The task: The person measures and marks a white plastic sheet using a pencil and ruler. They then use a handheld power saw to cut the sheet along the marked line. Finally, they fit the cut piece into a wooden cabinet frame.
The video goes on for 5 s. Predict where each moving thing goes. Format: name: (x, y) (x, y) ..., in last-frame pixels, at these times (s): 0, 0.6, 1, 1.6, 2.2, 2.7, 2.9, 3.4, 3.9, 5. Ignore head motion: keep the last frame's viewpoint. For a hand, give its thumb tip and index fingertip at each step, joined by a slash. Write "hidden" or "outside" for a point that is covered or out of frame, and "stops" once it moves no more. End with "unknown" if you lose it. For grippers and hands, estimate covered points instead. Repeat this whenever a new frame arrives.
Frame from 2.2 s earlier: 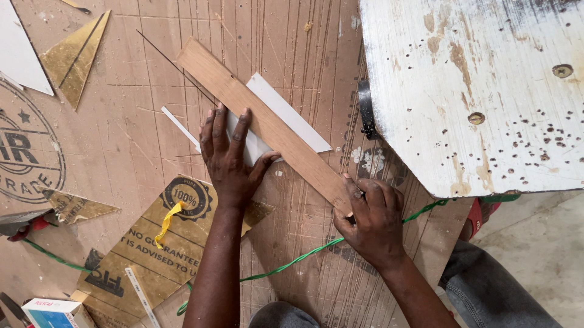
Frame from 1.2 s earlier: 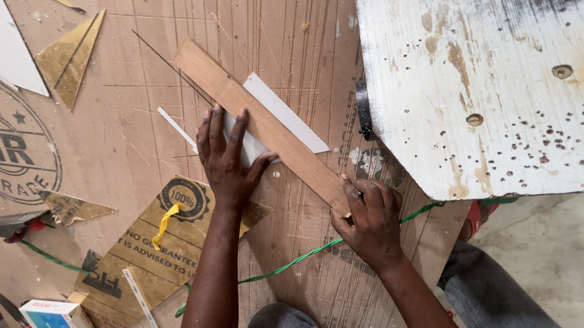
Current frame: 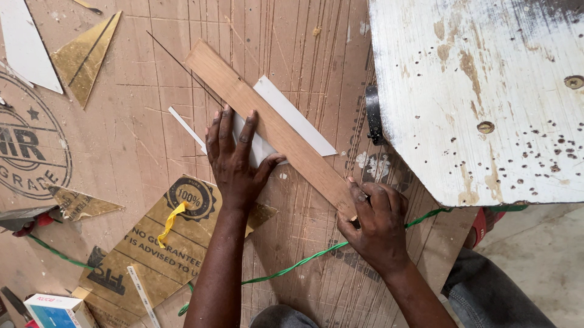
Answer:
wooden straightedge strip: (272, 129) (273, 131) (274, 133) (279, 137) (280, 139) (278, 139) (279, 140) (275, 135) (275, 135) (297, 128)
white and gold plastic sheet piece: (262, 140) (264, 141) (262, 125) stops
green power saw with wooden base: (479, 100) (479, 100) (479, 100) (479, 100) (479, 100) (513, 81) (504, 72) outside (305, 266) (299, 245)
left hand: (287, 157)/(253, 114) (288, 160)/(254, 112) (305, 168)/(245, 103) (310, 176)/(249, 103) (310, 172)/(250, 102) (306, 175)/(250, 106) (307, 175)/(252, 108) (307, 172)/(255, 106) (302, 168)/(250, 102) (281, 134)/(268, 93)
right hand: (342, 214)/(351, 182) (343, 213)/(351, 181) (343, 213)/(351, 181) (342, 215)/(353, 184) outside/(543, 165) (505, 137)/(489, 126) (524, 136)/(508, 124) (555, 264)/(567, 227) (437, 235)/(449, 208) (435, 226)/(435, 213)

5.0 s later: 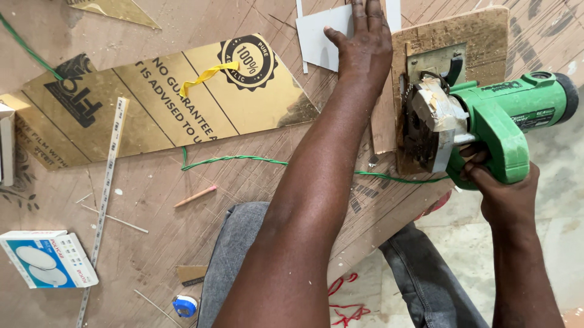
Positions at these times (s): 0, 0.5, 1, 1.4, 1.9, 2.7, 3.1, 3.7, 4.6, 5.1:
wooden straightedge strip: (381, 59) (380, 59) (379, 49) (379, 51) (377, 46) stops
green power saw with wooden base: (470, 108) (472, 110) (476, 96) (481, 88) (488, 74) (492, 39) (490, 22) (487, 2) outside outside
left hand: (363, 57)/(380, 13) (362, 55)/(380, 6) (365, 73)/(378, 13) (370, 83)/(377, 8) (376, 95)/(377, 11) (377, 94)/(379, 16) (376, 94)/(378, 20) (367, 81)/(379, 19) (371, 93)/(377, 15) (377, 97)/(375, 5)
right hand: (470, 169)/(476, 160) (471, 166)/(475, 159) (471, 157)/(473, 150) (472, 149)/(474, 139) (471, 137)/(476, 128) (473, 106)/(476, 99) (474, 90)/(478, 78) (476, 66)/(479, 57) (478, 13)/outside (545, 32)/outside

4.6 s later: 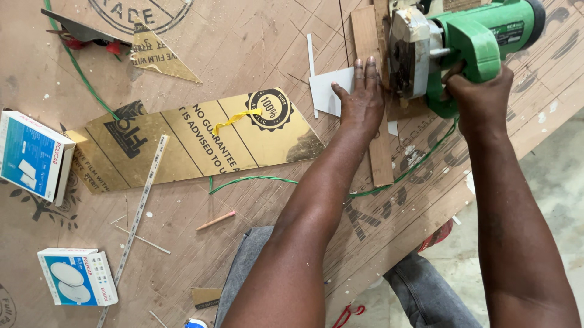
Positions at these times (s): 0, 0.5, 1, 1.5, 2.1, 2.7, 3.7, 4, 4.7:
wooden straightedge strip: (374, 96) (374, 96) (355, 108) (290, 157) stops
white and gold plastic sheet piece: (343, 91) (343, 91) (343, 91) (361, 96) (340, 56) (182, 230) (202, 273) (299, 271) (340, 250)
green power saw with wooden base: (452, 46) (483, 71) (542, 110) (519, 118) (511, 119) (518, 126) (316, 253) stops
blue and white tape measure: (195, 324) (195, 324) (195, 324) (195, 324) (195, 324) (195, 324) (195, 324) (195, 324) outside
left hand: (370, 133)/(374, 73) (376, 137)/(372, 66) (356, 147)/(369, 93) (333, 124)/(333, 91) (313, 69)/(304, 62) (158, 252)/(161, 239) outside/(146, 325) (156, 321)/(133, 304) (203, 316)/(208, 310)
right hand: (449, 78)/(452, 63) (498, 94)/(519, 63) (581, 156)/(574, 158) (507, 166)/(507, 166) (484, 165)/(478, 157) (461, 185)/(503, 169) outside/(237, 318) (307, 327)/(314, 319) (357, 296)/(356, 289)

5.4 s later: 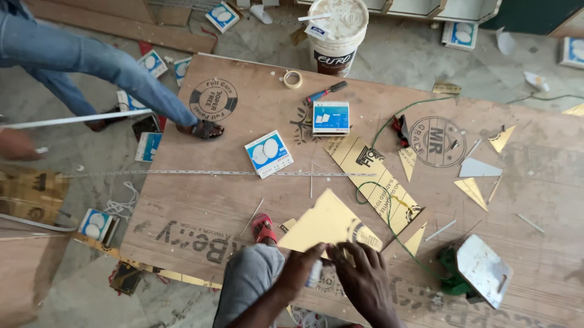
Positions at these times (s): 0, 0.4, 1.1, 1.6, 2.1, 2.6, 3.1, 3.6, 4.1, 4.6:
white and gold plastic sheet piece: (328, 226) (242, 213) (83, 91) outside outside outside outside outside outside outside
blue and white tape measure: (314, 272) (224, 231) outside outside hidden hidden hidden hidden outside outside
left hand: (321, 247)/(329, 251) (223, 204)/(233, 204) outside/(7, 91) outside outside outside outside outside outside outside
right hand: (339, 264)/(337, 243) (285, 230)/(292, 226) (129, 104)/(147, 108) outside outside outside outside outside outside outside

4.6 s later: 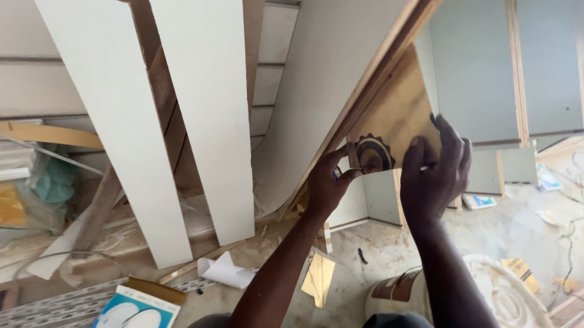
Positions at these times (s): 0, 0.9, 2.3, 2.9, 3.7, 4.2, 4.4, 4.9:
left hand: (362, 173)/(347, 144) (361, 169)/(345, 138) (357, 169)/(345, 140) (360, 170)/(347, 144) (354, 164)/(357, 140) (339, 160)/(354, 133) (346, 165)/(354, 134) (361, 170)/(356, 133)
right hand: (423, 142)/(441, 123) (424, 150)/(421, 125) (413, 161)/(415, 125) (411, 163)/(416, 124) (433, 160)/(421, 125) (421, 158)/(420, 126) (418, 161)/(419, 126) (408, 165)/(418, 125)

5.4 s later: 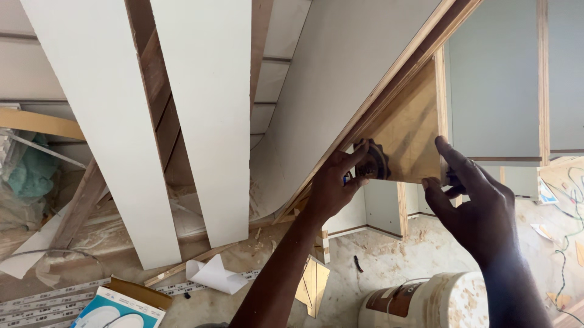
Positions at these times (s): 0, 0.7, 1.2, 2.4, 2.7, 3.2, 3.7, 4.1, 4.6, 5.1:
right hand: (427, 183)/(442, 139) (433, 182)/(441, 140) (437, 183)/(441, 142) (463, 180)/(444, 141) (451, 179)/(444, 141) (427, 190)/(440, 140) (439, 187)/(441, 141) (437, 193)/(441, 141) (431, 193)/(440, 143) (437, 197)/(442, 142)

